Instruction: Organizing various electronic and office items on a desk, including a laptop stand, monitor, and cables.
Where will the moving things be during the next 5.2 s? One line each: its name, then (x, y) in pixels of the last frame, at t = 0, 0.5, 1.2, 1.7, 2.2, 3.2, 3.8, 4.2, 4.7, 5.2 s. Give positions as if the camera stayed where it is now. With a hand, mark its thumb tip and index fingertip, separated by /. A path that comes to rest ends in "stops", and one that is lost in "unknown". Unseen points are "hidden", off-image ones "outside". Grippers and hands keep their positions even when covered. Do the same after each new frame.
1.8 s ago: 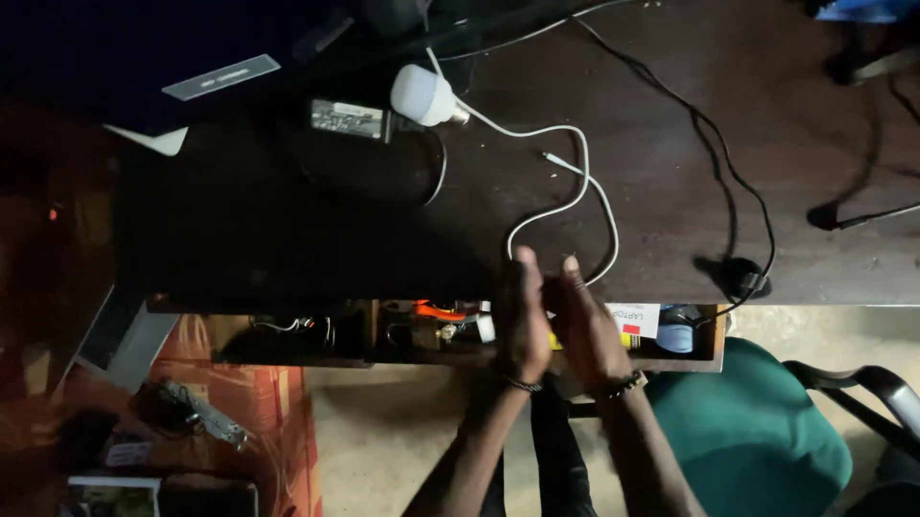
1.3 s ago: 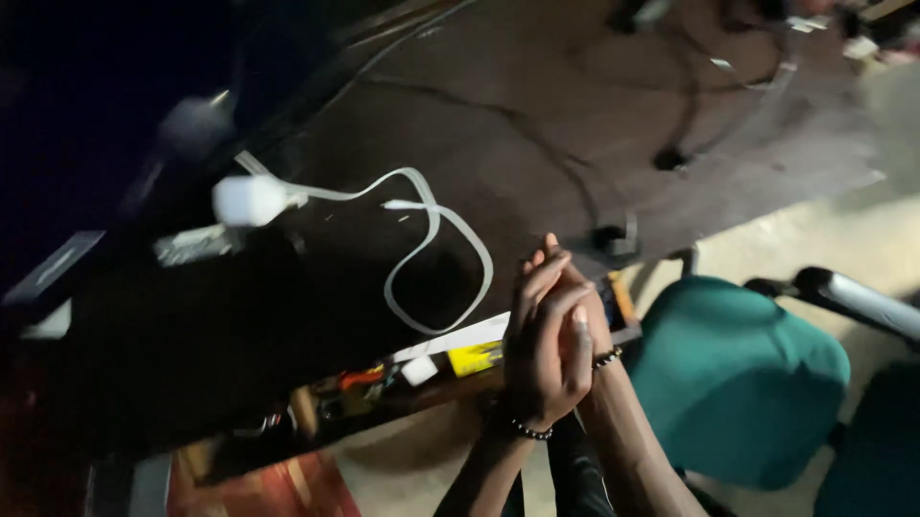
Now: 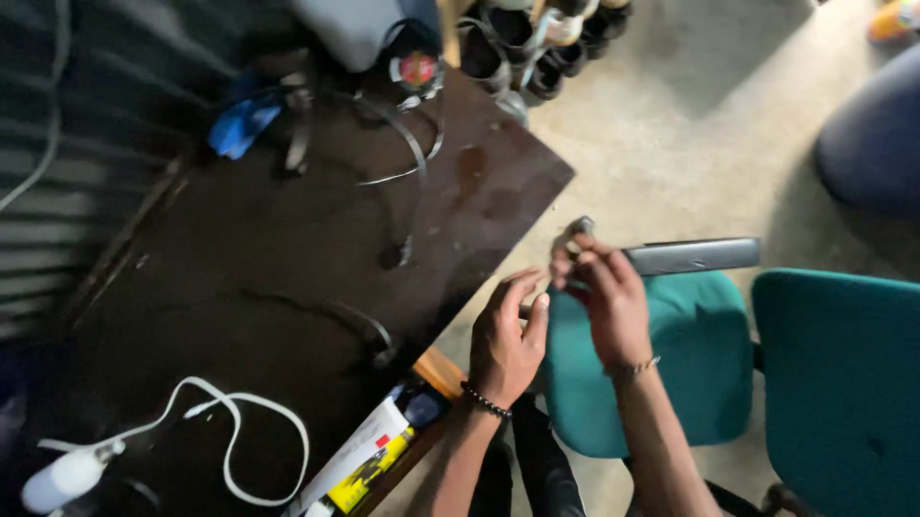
white charging cable: (236, 424) (236, 424) (236, 424) (236, 424) (165, 353) (46, 252) outside outside (21, 176) hidden
black power cord with plug: (323, 307) (323, 307) (229, 194) (293, 201) stops
left hand: (544, 297)/(542, 274) (324, 385)/(322, 369) (216, 465)/(205, 450) (308, 403)/(293, 400) (303, 379)/(283, 377) (192, 372)/(174, 355) (99, 281)/(56, 261) (80, 245)/(57, 214) (162, 312)/(166, 291) (163, 372)/(161, 356)
right hand: (588, 259)/(577, 241) (337, 363)/(350, 324) (213, 239)/(200, 225) (348, 305)/(330, 289) (251, 360)/(239, 351) (129, 188)/(140, 178) outside outside (145, 170)/(152, 163) (91, 292)/(76, 279)

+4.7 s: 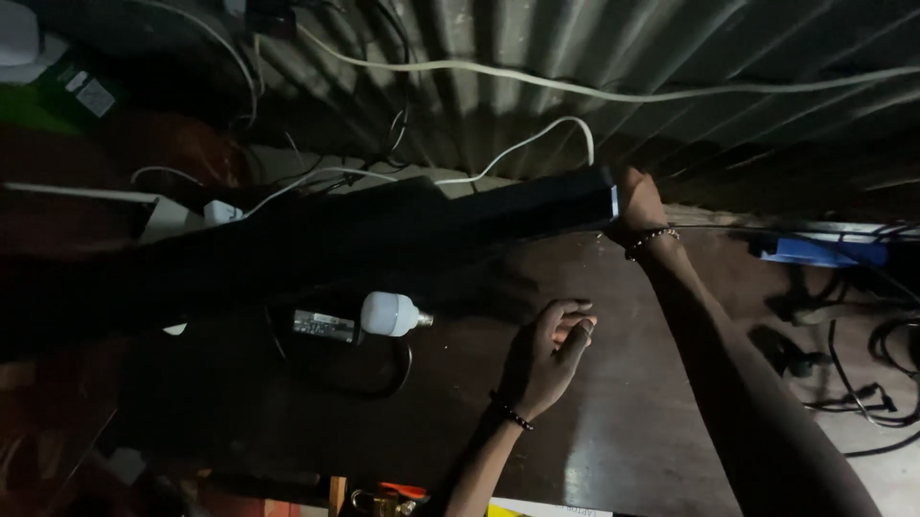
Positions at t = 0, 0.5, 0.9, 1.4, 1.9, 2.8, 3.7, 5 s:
white LED light bulb: (391, 314) (391, 314) (377, 308) (365, 412) outside (432, 514) outside outside
wide wooden drawer with tools: (482, 503) (482, 503) (482, 503) (482, 503) (482, 503) (482, 503) outside outside
left hand: (585, 324)/(585, 305) (523, 353)/(528, 339) (382, 311)/(358, 286) (357, 428)/(343, 374) outside outside/(415, 494) outside outside/(420, 493)
right hand: (601, 190)/(605, 189) (573, 267)/(569, 247) (401, 344)/(394, 314) (429, 409)/(416, 381) outside outside/(466, 514) outside outside

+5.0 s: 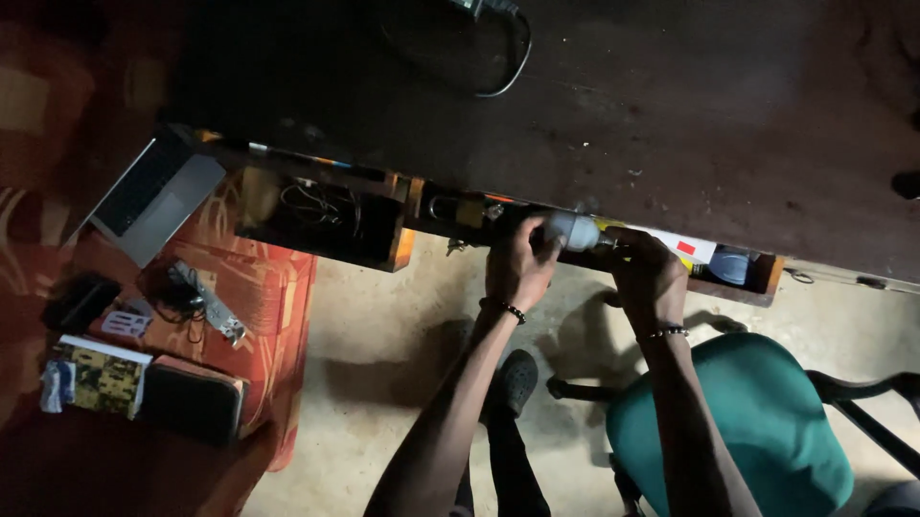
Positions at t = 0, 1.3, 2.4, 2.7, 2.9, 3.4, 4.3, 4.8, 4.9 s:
white LED light bulb: (575, 233) (565, 214) (289, 257) (267, 272) (267, 272) hidden hidden hidden hidden
wide wooden drawer with tools: (592, 244) (592, 244) (592, 244) (592, 244) (592, 244) (592, 244) (592, 244) (575, 288) (572, 287)
small wooden drawer with cables: (323, 218) (323, 218) (323, 218) (323, 218) (346, 251) (324, 249) (308, 265) stops
left hand: (563, 239)/(544, 219) (561, 254)/(521, 212) (317, 261)/(303, 231) (290, 285)/(251, 256) (319, 298)/(298, 282) (274, 263)/(303, 243) (526, 374)/(490, 324) (505, 334)/(442, 306) (499, 325)/(435, 298)
right hand: (611, 253)/(612, 230) (599, 245)/(605, 218) (346, 273)/(334, 233) (359, 281)/(369, 262) (385, 297)/(375, 299) (387, 270)/(379, 258) (660, 386)/(664, 362) (697, 381)/(678, 337) (690, 377)/(672, 334)

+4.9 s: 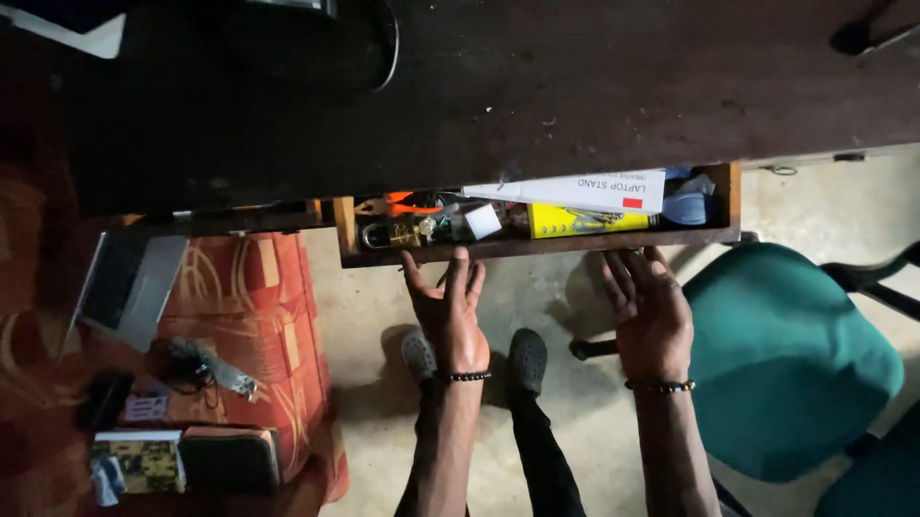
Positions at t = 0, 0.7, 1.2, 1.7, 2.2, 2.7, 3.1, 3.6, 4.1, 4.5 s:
wide wooden drawer with tools: (539, 215) (544, 173) (565, 153) (565, 153) hidden hidden hidden hidden hidden hidden
left hand: (459, 258)/(403, 252) (462, 176)/(412, 155) (504, 160)/(476, 130) (535, 133)/(527, 93) (570, 128)/(555, 81) (390, 56)/outside (267, 64)/(284, 80) outside outside outside
right hand: (660, 269)/(641, 235) (636, 193)/(618, 163) (614, 149)/(620, 130) (581, 123)/(593, 76) (598, 131)/(607, 83) (429, 30)/outside outside unknown

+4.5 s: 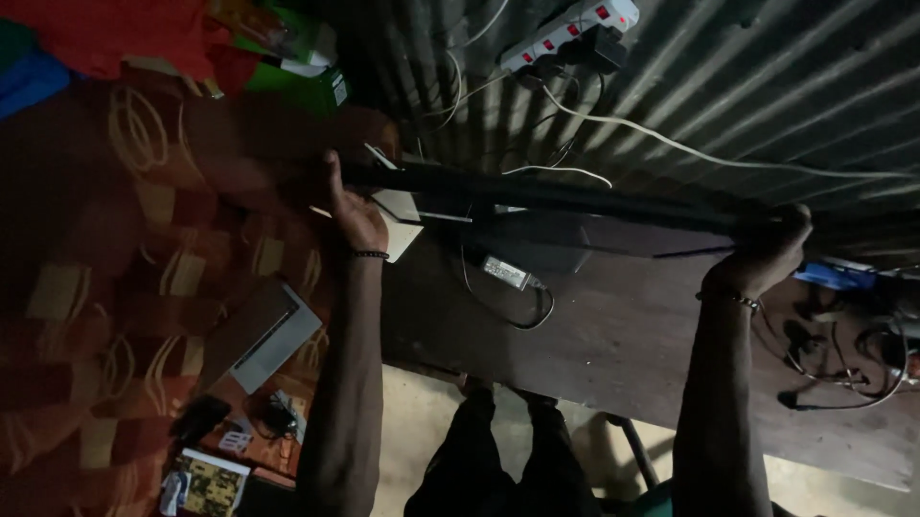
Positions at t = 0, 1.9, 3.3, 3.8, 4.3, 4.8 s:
black power adapter brick: (506, 271) (471, 293) (465, 366) (485, 373) (590, 310) (614, 249)
black flat-screen monitor: (563, 213) (504, 142) stops
left hand: (332, 179)/(332, 154) (479, 302)/(460, 283) (464, 355)/(471, 356) (475, 367)/(489, 362) (590, 304)/(595, 304) (598, 238)/(608, 254)
right hand: (807, 218)/(771, 221) (496, 332)/(499, 312) (492, 255)/(493, 249) (488, 296)/(494, 293) (594, 328)/(599, 305) (633, 243)/(633, 254)

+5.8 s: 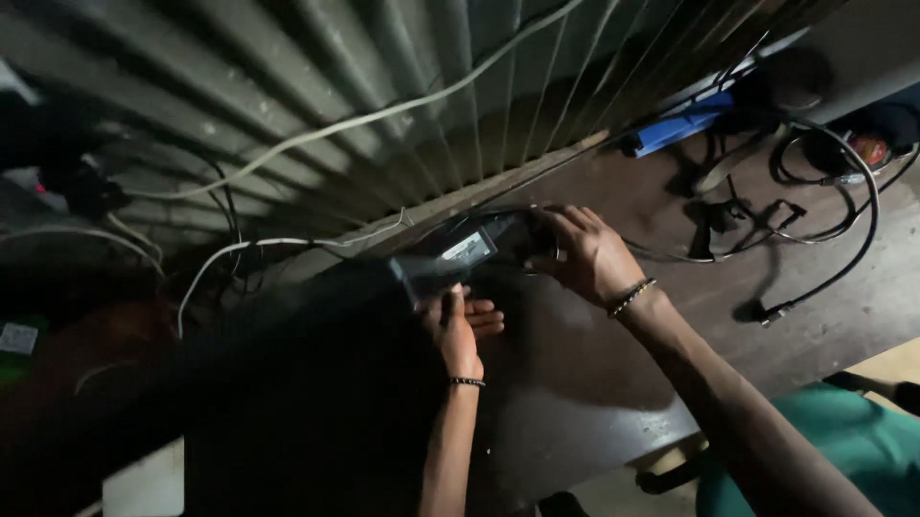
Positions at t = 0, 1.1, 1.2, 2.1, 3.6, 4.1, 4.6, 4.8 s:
black power cord with plug: (668, 256) (596, 227) (613, 223) (634, 242) (575, 226) (562, 215) stops
left hand: (456, 288)/(467, 291) (565, 278)/(556, 253) (590, 270)/(592, 247) (597, 232)/(600, 228) (525, 249)/(497, 214) (543, 209)/(527, 180) (545, 259)/(540, 230) (526, 249)/(524, 237)
right hand: (532, 268)/(534, 207) (630, 257)/(630, 230) (638, 249)/(634, 228) (682, 267)/(680, 256) (571, 225)/(556, 234) (565, 233)/(578, 230) (671, 168)/(642, 164) (698, 169)/(671, 166)

